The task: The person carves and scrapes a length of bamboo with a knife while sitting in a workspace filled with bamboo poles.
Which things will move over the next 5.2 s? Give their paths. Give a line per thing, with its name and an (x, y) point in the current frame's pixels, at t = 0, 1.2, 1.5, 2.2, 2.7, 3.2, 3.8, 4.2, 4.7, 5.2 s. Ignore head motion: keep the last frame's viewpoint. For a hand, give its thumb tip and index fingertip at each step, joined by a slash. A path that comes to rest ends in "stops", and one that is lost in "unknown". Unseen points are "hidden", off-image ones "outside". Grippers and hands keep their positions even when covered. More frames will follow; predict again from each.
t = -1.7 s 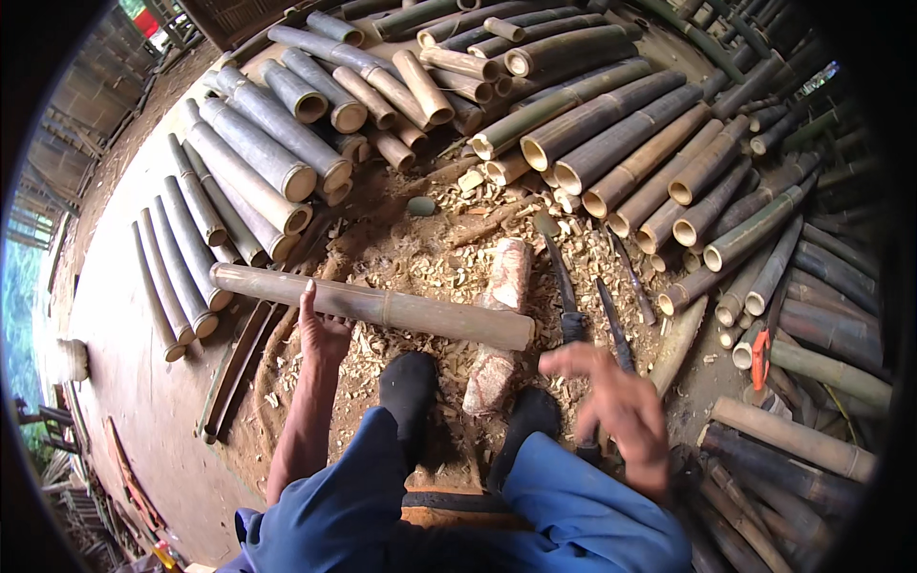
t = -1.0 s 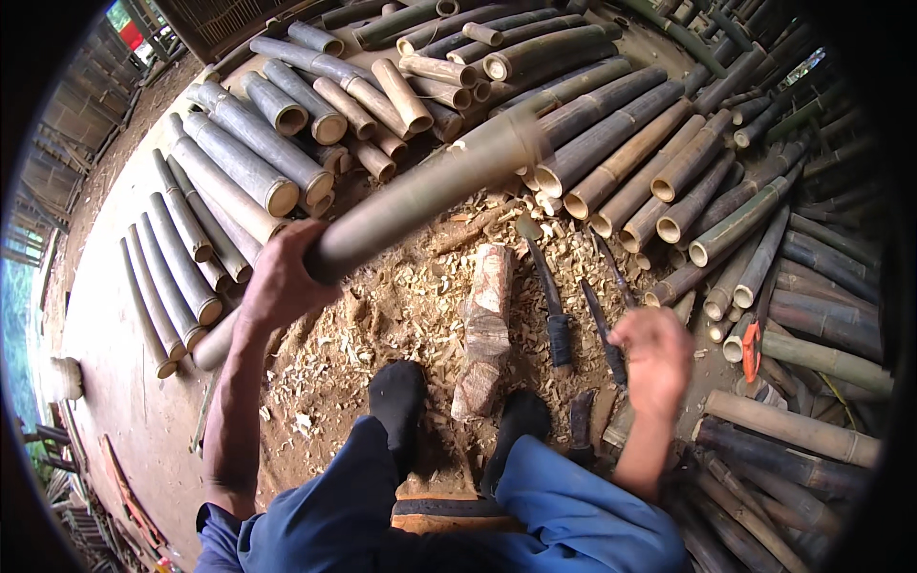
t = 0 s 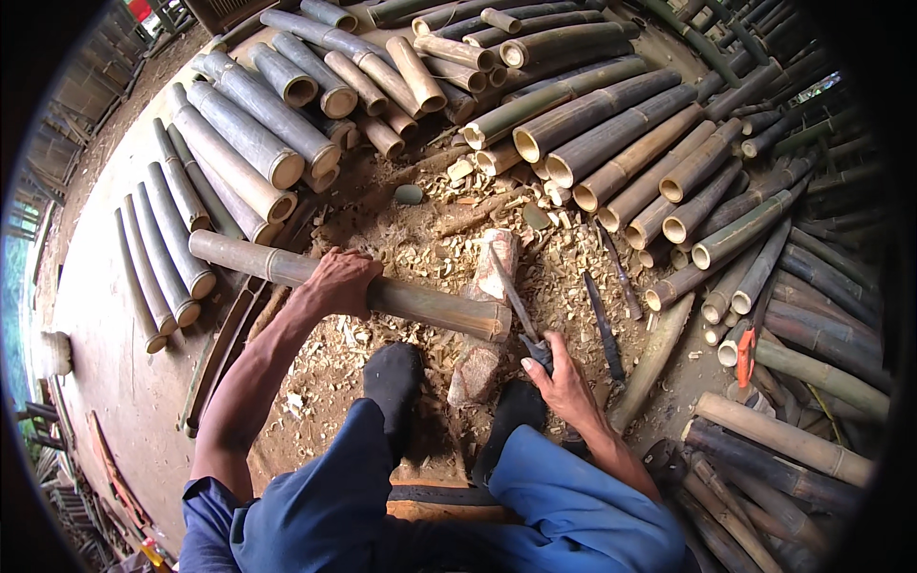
long knife with dark wrapped handle: (519, 308) (504, 308) (510, 324) (493, 311) (512, 306) (489, 294) (509, 307) (492, 290) (497, 286) (507, 304)
left hand: (362, 312)/(374, 281) (373, 304)/(374, 280) (374, 294)/(378, 274) (369, 297)/(374, 276) (374, 295)/(377, 276) (372, 295)/(377, 266) (368, 293)/(377, 268) (374, 306)/(374, 273) (377, 301)/(372, 279) (382, 302)/(378, 280)
right hand: (534, 361)/(550, 333) (529, 347)/(545, 336) (528, 347)/(542, 338) (520, 346)/(535, 334) (534, 344)/(546, 334) (526, 336)/(542, 326) (525, 341)/(543, 330) (526, 343)/(543, 329) stops

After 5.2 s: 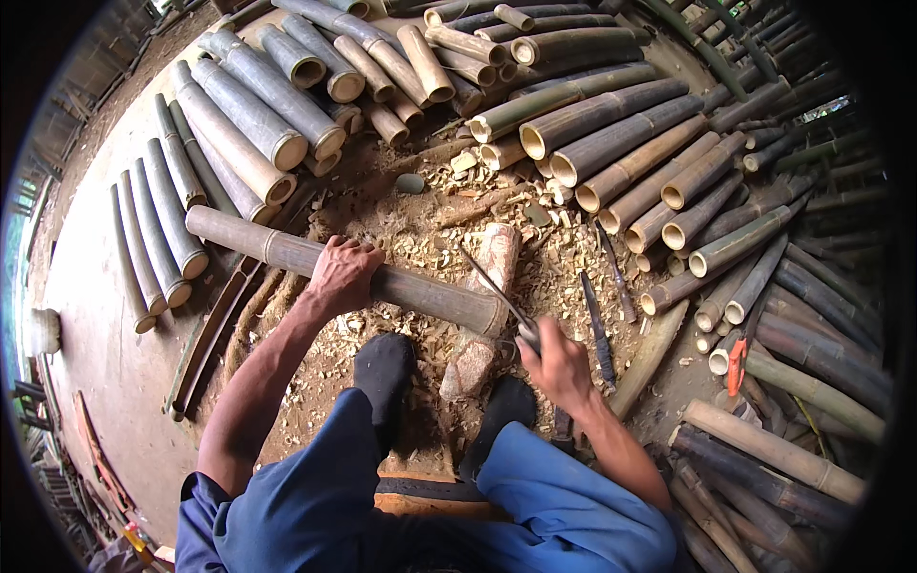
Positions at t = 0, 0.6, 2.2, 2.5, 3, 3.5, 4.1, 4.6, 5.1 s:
long knife with dark wrapped handle: (503, 298) (485, 288) (496, 290) (507, 316) (496, 296) (490, 291) (503, 296) (502, 300) (488, 286)

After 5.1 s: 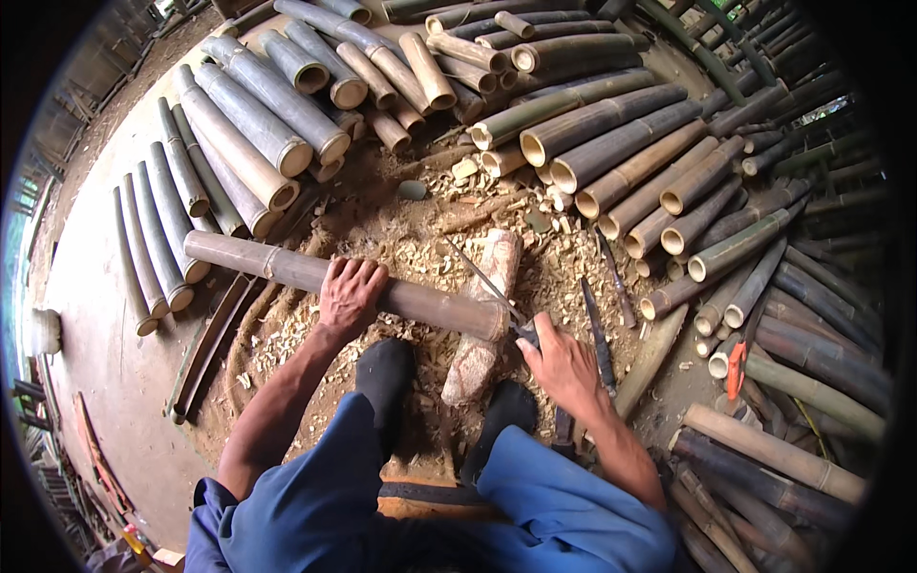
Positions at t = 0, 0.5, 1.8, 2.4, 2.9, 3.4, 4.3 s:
long knife with dark wrapped handle: (496, 291) (517, 292) (500, 292) (516, 281) (509, 288) (517, 299) (510, 304)

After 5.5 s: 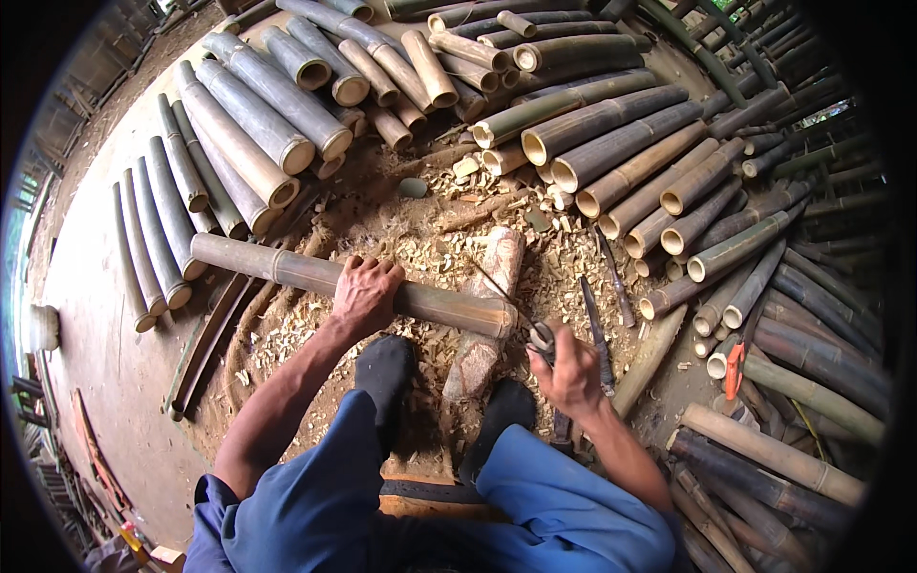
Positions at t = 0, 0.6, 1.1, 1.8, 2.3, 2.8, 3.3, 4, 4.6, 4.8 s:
brown bamboo pole: (355, 286) (359, 285) (358, 285) (358, 284) (359, 283) (309, 271) (305, 275) (301, 267) (296, 263) (295, 260)
long knife with dark wrapped handle: (516, 307) (515, 300) (497, 284) (510, 294) (557, 308) (556, 309) (540, 269) (525, 261) (526, 247) (549, 253)
left hand: (395, 301)/(394, 280) (395, 296)/(395, 277) (389, 294)/(392, 277) (394, 299)/(398, 278) (301, 273)/(304, 269) (253, 255)/(261, 241) (288, 269)/(274, 233) (322, 265)/(291, 222) (312, 263)/(286, 218) (313, 261)/(289, 214)
right hand: (532, 339)/(549, 330) (539, 334)/(555, 328) (523, 342)/(542, 326) (534, 338)/(550, 328) (539, 354)/(545, 350) (537, 367)/(556, 343) (546, 320)/(566, 295) (536, 302)/(548, 299) (534, 300)/(549, 298) (539, 310)/(553, 302)

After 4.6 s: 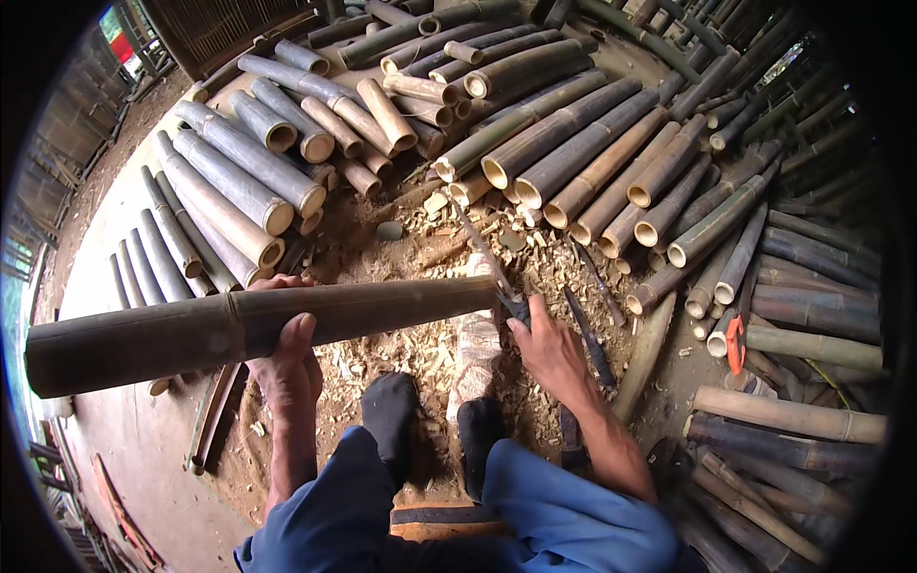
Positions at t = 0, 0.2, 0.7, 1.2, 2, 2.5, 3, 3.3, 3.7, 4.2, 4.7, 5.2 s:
long knife with dark wrapped handle: (497, 271) (518, 272) (511, 259) (509, 267) (508, 253) (505, 263) (519, 276) (496, 254) (496, 269) (503, 247) (520, 260) (505, 269)
left hand: (297, 318)/(270, 280) (297, 315)/(271, 277) (300, 312)/(269, 274) (309, 312)/(277, 277) (319, 342)/(283, 281) (327, 361)/(288, 291) (332, 361)/(296, 287) (338, 359)/(300, 287) (333, 360)/(297, 288) (331, 359)/(300, 287) (336, 358)/(304, 284) (326, 372)/(301, 293)

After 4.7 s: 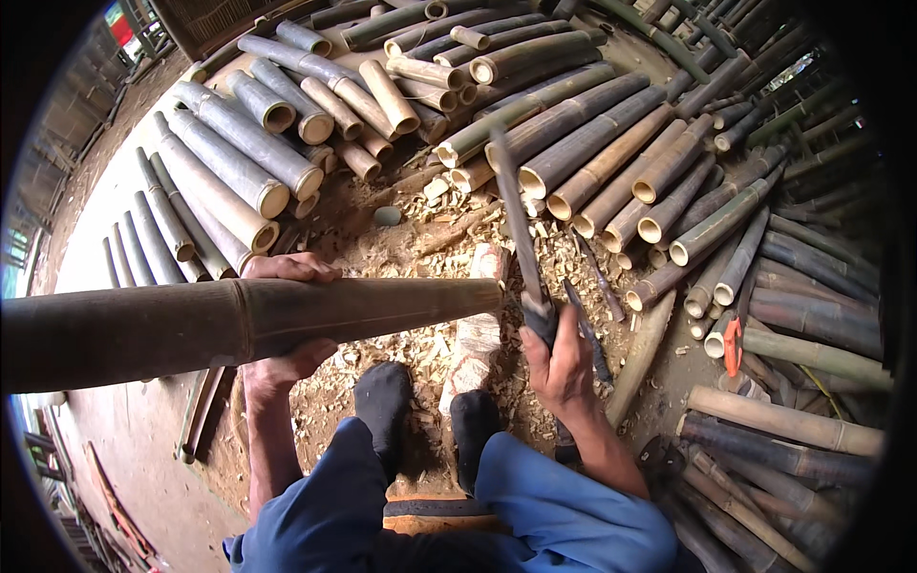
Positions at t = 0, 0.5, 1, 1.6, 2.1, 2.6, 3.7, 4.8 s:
brown bamboo pole: (289, 315) (288, 317) (285, 318) (283, 321) (285, 326) (282, 345) (292, 325) (282, 323)
long knife with dark wrapped handle: (524, 251) (508, 259) (507, 280) (507, 287) (498, 271) (504, 268) (510, 282) (516, 253)
left hand: (333, 348)/(301, 269) (323, 362)/(298, 279) (323, 361)/(296, 275) (327, 370)/(299, 284) (332, 372)/(306, 292) (324, 378)/(286, 274) (350, 345)/(308, 301) (353, 358)/(329, 322)

